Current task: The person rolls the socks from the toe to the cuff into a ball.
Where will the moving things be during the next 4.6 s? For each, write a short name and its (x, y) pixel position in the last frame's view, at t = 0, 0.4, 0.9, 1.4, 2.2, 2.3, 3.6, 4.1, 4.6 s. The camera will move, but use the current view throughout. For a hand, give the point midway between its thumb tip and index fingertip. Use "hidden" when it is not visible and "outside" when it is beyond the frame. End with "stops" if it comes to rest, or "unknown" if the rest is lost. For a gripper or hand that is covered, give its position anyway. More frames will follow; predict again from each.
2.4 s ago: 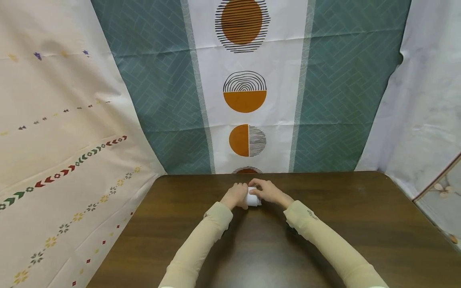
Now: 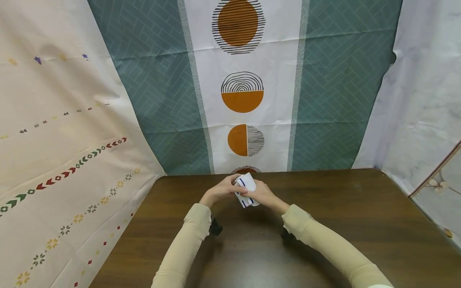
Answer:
rolled white socks with blue stripes: (246, 190) (247, 181) (247, 181) (248, 186) (243, 189) (244, 190) (249, 216) (243, 196) (235, 184)
left hand: (245, 183) (249, 177) (250, 178) (248, 182) (243, 185) (243, 186) (257, 209) (243, 185) unknown
right hand: (241, 190) (242, 182) (249, 173) (253, 174) (253, 182) (253, 180) (259, 203) (249, 180) (249, 177)

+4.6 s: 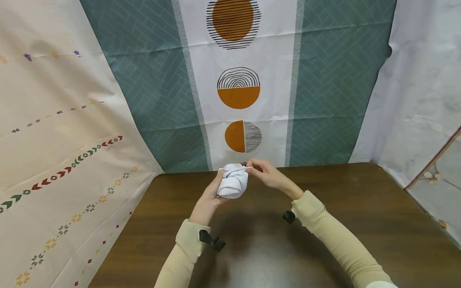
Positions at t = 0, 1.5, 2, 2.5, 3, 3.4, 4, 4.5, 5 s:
rolled white socks with blue stripes: (233, 181) (223, 170) (224, 168) (221, 162) (226, 161) (230, 161) (228, 156) (235, 156) (235, 159)
right hand: (246, 173) (225, 173) (230, 175) (227, 169) (235, 165) (242, 166) (237, 164) (247, 163) (246, 169)

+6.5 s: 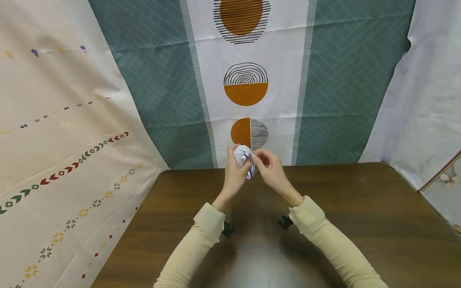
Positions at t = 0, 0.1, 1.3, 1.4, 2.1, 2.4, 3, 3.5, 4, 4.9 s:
rolled white socks with blue stripes: (244, 161) (244, 163) (245, 169) (246, 169) (247, 172) (250, 174) (269, 175) (279, 190) (282, 193) (285, 193)
left hand: (243, 153) (245, 156) (242, 160) (243, 163) (241, 169) (245, 170) (258, 178) (279, 189) (280, 194) (274, 189)
right hand: (250, 159) (248, 163) (256, 176) (256, 178) (256, 175) (253, 176) (270, 175) (278, 193) (279, 200) (283, 190)

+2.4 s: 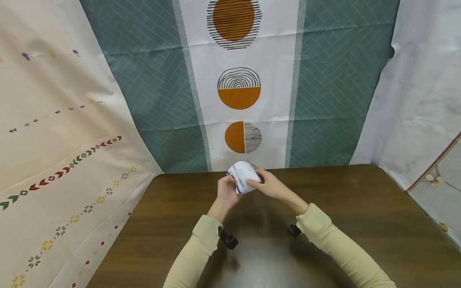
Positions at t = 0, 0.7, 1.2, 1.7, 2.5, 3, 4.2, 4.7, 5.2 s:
rolled white socks with blue stripes: (243, 177) (262, 177) (273, 192) (275, 195) (279, 195) (282, 194) (277, 196) (271, 198) (282, 198)
left hand: (239, 172) (252, 181) (272, 191) (273, 196) (268, 191) (262, 194) (266, 190) (264, 191) (271, 192)
right hand: (246, 178) (263, 177) (271, 195) (272, 202) (276, 192) (282, 191) (274, 188) (280, 184) (286, 183)

